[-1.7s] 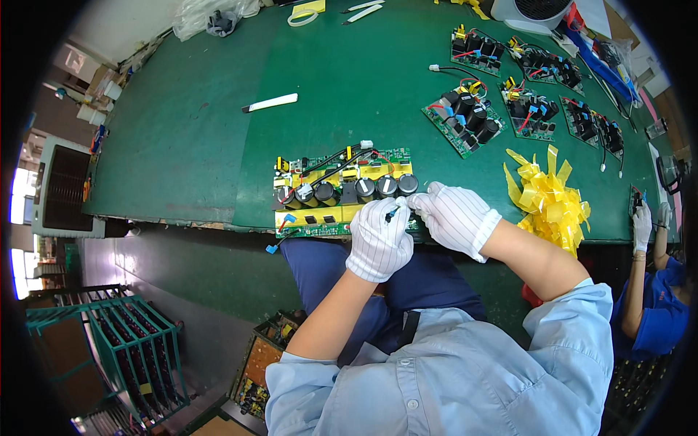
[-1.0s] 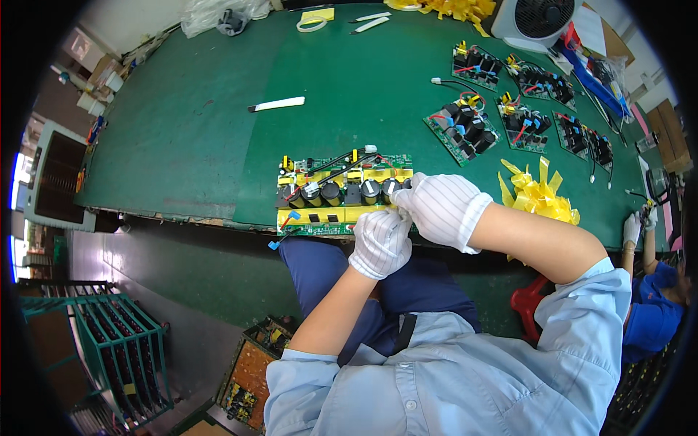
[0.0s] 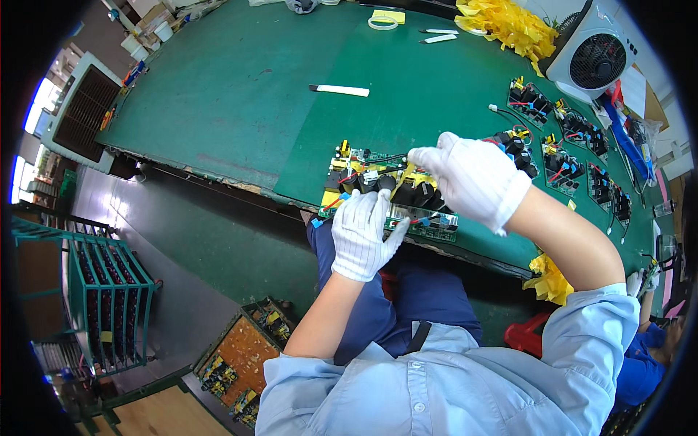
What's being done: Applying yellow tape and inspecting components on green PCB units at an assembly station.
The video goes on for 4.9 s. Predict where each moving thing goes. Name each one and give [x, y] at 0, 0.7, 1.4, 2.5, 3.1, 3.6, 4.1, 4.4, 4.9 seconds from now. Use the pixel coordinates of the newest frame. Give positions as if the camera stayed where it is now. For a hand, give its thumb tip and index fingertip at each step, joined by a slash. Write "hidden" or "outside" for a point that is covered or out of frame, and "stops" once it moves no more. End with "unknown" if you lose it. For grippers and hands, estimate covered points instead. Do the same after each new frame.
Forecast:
green circuit board with capacitors: [423, 199] [423, 199] [423, 199] [423, 199] [423, 199] [423, 199] [423, 199] [429, 197] [436, 188]
long yellow tape strip: [395, 187] [389, 182] [350, 160] [362, 191] [379, 155] [555, 246] hidden hidden hidden
small metal blade: hidden hidden hidden [399, 193] [428, 137] hidden hidden hidden [496, 235]
left hand: [401, 218]/[385, 192] [406, 224]/[382, 198] [407, 221]/[385, 193] [403, 220]/[387, 195] [406, 185]/[370, 145] [512, 284]/[524, 263] [446, 264]/[460, 246] [405, 237]/[400, 177] [383, 215]/[394, 149]
right hand: [439, 173]/[424, 160] [428, 169]/[403, 146] [422, 123]/[384, 91] [411, 200]/[401, 172] [406, 162]/[403, 154] [582, 256]/[584, 260] [575, 269]/[598, 256] [610, 277]/[628, 270] [477, 229]/[481, 196]

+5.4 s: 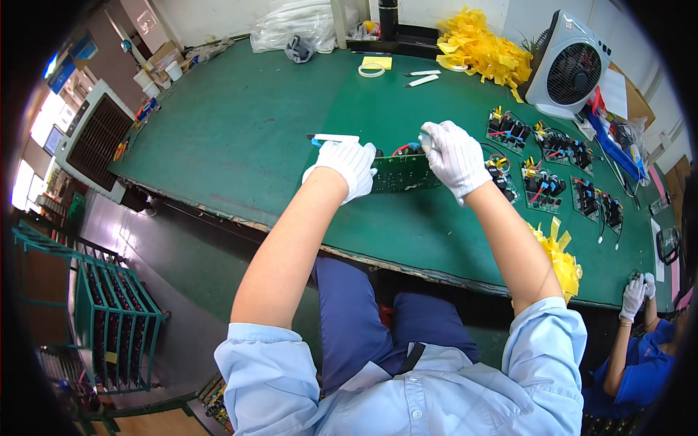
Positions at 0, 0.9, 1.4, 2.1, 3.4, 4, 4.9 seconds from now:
green circuit board with capacitors: [347, 172] [349, 173] [349, 173] [344, 184] [334, 191] stops
green circuit board with capacitors: [409, 171] [408, 176] [408, 176] [405, 195] [395, 250] [421, 255] [414, 241]
small metal blade: [425, 143] [397, 150] [393, 146] [382, 145] [422, 246] [444, 280] [463, 262]
left hand: [365, 171]/[361, 154] [377, 154]/[364, 158] [378, 151]/[358, 159] [369, 147]/[355, 162] [332, 184]/[333, 180] [404, 257]/[402, 225] [384, 173]/[403, 151]
right hand: [423, 139]/[427, 131] [390, 155]/[400, 154] [387, 154]/[403, 153] [379, 144]/[394, 154] [409, 255]/[419, 236] [427, 283]/[445, 257] [460, 269]/[472, 248]

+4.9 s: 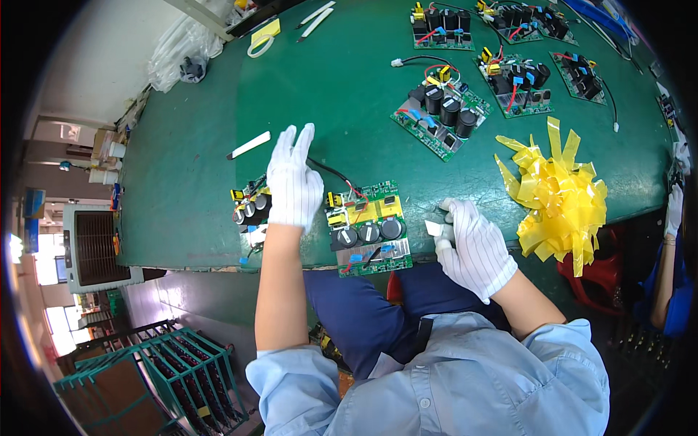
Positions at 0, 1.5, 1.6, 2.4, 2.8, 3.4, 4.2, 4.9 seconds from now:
green circuit board with capacitors: [366, 229] [379, 244] [379, 243] [379, 242] [380, 241] stops
short yellow tape strip: [365, 210] [365, 210] [365, 210] [365, 210] [365, 210] [365, 210] [373, 223] [376, 226]
small metal blade: [438, 230] [415, 243] [415, 243] [413, 238] [413, 229] hidden hidden hidden
left hand: [304, 163]/[310, 128] [377, 208]/[357, 210] [380, 210]/[362, 211] [354, 194]/[348, 193] [356, 194]/[349, 191] [362, 195]/[354, 184] [355, 185]/[348, 178] [346, 180]/[345, 175]
right hand: [439, 239]/[444, 207] [431, 252]/[426, 231] [429, 252]/[426, 232] [429, 247]/[425, 228] [428, 244]/[415, 220] [431, 240]/[410, 219] [407, 231]/[396, 218] [423, 225]/[403, 220]

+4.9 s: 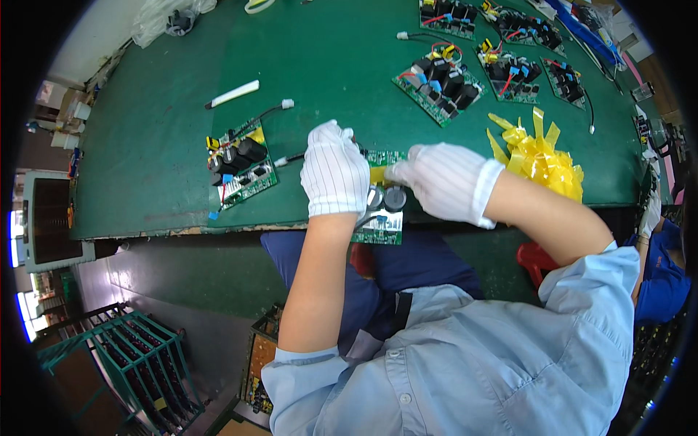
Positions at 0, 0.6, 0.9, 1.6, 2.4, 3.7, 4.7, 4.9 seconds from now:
green circuit board with capacitors: [241, 162] [241, 162] [241, 162] [241, 162] [241, 162] [245, 159] [329, 193] [328, 195]
green circuit board with capacitors: [371, 197] [370, 197] [366, 200] [360, 195] [365, 202] [596, 168] stops
short yellow tape strip: [378, 174] [373, 176] [390, 171] [542, 187] hidden hidden hidden hidden
small metal blade: hidden hidden hidden hidden [396, 214] hidden [376, 165] [369, 140]
left hand: [341, 133]/[338, 129] [334, 134]/[328, 123] [328, 138]/[328, 130] [328, 134]/[326, 127] [238, 176]/[215, 169] [254, 155]/[239, 145] [327, 164]/[323, 149] [329, 160]/[315, 155]
right hand: [419, 183]/[397, 178] [409, 177]/[392, 181] [441, 172]/[422, 169] [549, 223]/[550, 192] [389, 219]/[392, 192] [616, 173]/[630, 170] [375, 183]/[375, 156] [359, 151]/[359, 119]

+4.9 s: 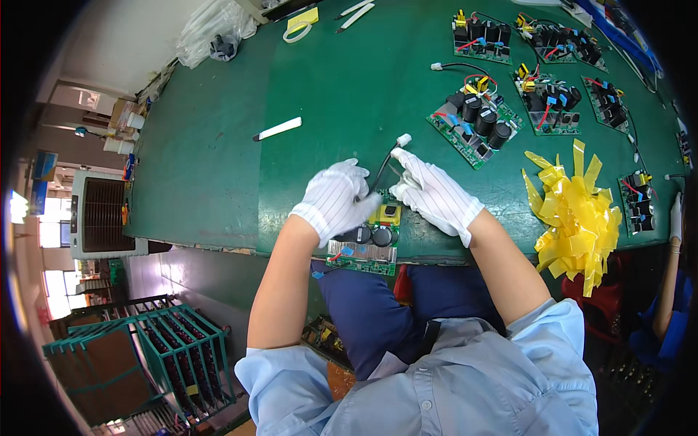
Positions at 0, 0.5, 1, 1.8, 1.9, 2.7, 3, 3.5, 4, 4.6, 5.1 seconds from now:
green circuit board with capacitors: [365, 232] [361, 225] [375, 226] [380, 238] [380, 238] [383, 235] [383, 235] [382, 234] [383, 232] [389, 229] [389, 230]
short yellow tape strip: [382, 215] [382, 215] [382, 215] [382, 215] [382, 215] [382, 215] [382, 215] [382, 215] [382, 215] [367, 233] [363, 235]
small metal blade: [406, 180] [412, 194] [418, 229] [412, 241] [411, 241] [413, 239] [412, 236] hidden hidden hidden hidden
left hand: [369, 196]/[356, 190] [322, 147]/[306, 135] [401, 250]/[381, 232] [373, 201]/[376, 185] stops
right hand: [394, 192]/[397, 157] [405, 207]/[410, 178] [433, 241]/[429, 222] [429, 256]/[424, 235] [428, 256]/[426, 238] [427, 249]/[424, 234] [425, 245]/[423, 232] [430, 243]/[407, 221] [423, 241]/[405, 218] [415, 232]/[408, 217] [406, 219]/[398, 207]

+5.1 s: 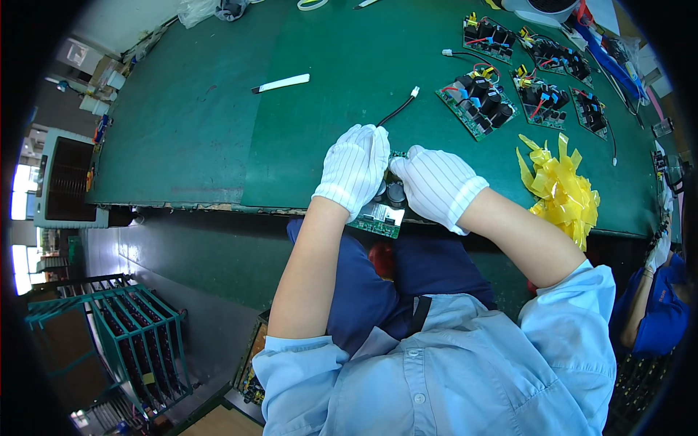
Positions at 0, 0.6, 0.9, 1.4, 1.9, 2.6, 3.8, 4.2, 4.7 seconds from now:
green circuit board with capacitors: [382, 196] [373, 195] [370, 195] [374, 196] [373, 199] [366, 194] [366, 186] stops
short yellow tape strip: [389, 170] [383, 172] [381, 173] [384, 170] [382, 169] [523, 148] [564, 215] [563, 209] hidden
left hand: [380, 137]/[378, 140] [371, 135]/[375, 135] [366, 128]/[375, 132] [359, 128]/[372, 126] [357, 131]/[369, 126] [362, 139]/[367, 126] [287, 155]/[281, 144] stops
right hand: [411, 177]/[401, 168] [413, 190]/[408, 187] [407, 180]/[403, 180] [418, 186]/[412, 184] [414, 184]/[410, 184] [565, 186]/[547, 160] [542, 265]/[567, 216] [560, 247]/[566, 206] [488, 291]/[495, 244]

